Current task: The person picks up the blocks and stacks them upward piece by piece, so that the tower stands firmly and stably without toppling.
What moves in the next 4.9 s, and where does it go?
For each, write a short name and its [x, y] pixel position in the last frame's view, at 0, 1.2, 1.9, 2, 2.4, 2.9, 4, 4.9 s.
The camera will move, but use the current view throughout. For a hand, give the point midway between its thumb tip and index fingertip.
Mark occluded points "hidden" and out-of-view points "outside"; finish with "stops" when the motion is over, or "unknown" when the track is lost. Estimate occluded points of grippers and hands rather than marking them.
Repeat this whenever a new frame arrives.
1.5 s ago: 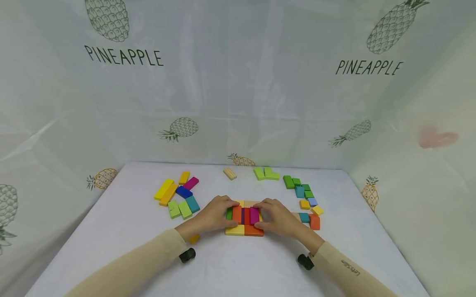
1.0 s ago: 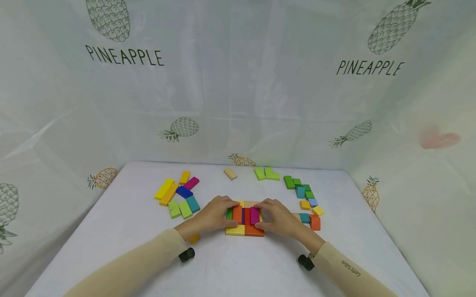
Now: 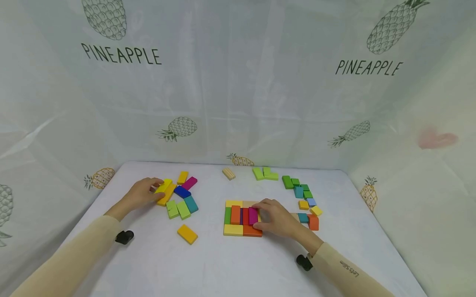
long bright yellow block: [163, 188] [208, 190] [244, 208] stops
long orange-yellow block: [168, 194] [168, 194] [168, 194] [168, 194] [168, 194] [168, 194] [173, 187] [158, 185]
left hand: [162, 190] [201, 195] [240, 211] [241, 212] [239, 211] [237, 216] [178, 189] [151, 194]

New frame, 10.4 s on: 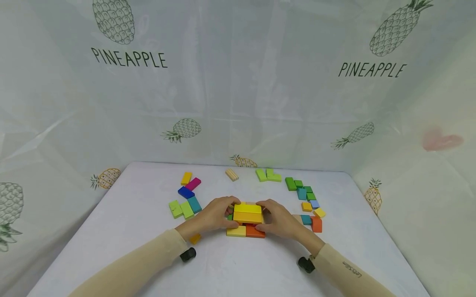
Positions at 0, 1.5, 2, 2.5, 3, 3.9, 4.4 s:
magenta block: [193, 184] [194, 180] [199, 181] [222, 195] [237, 210] stops
left hand: [241, 217] [195, 181] [200, 182] [225, 198] [240, 214] stops
right hand: [256, 218] [257, 218] [257, 218] [257, 218] [257, 218] [257, 218] [267, 213]

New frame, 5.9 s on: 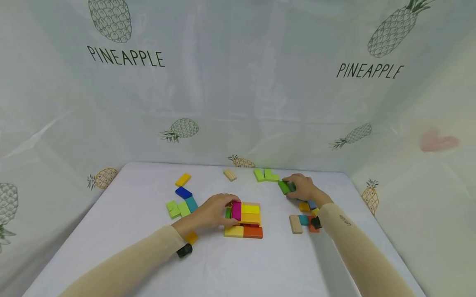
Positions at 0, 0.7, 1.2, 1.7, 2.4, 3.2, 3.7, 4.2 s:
green block: [284, 187] [263, 203] [255, 212] stops
lime green block: [272, 177] [272, 177] [272, 177] [272, 177] [272, 177] [271, 178] [266, 182] [250, 202]
right hand: [287, 189] [265, 207] [256, 216] [254, 216] [257, 207] [277, 180] [271, 186] [255, 206]

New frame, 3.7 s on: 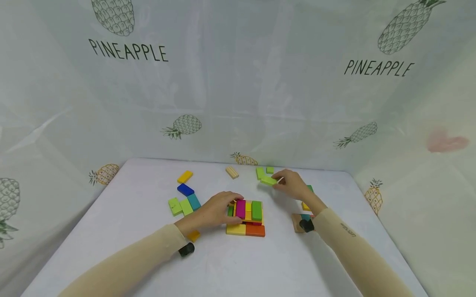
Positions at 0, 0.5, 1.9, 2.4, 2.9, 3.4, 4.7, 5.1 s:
lime green block: [269, 181] [253, 200] [249, 201] stops
lime green block: [260, 172] [260, 172] [260, 173] [259, 174] [262, 177] [254, 208] [248, 210] [248, 210]
right hand: [274, 185] [258, 204] [263, 176] [264, 177] [268, 180] [259, 213] [257, 211] [255, 212]

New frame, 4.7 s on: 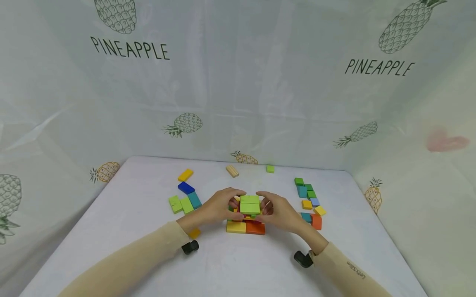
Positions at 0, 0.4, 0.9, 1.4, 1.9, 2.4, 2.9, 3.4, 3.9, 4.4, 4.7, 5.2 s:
left hand: [246, 207] [246, 208] [247, 208] [246, 208] [246, 207] [247, 207] [247, 208] [247, 208] [246, 208] [246, 209] [238, 201] [183, 173]

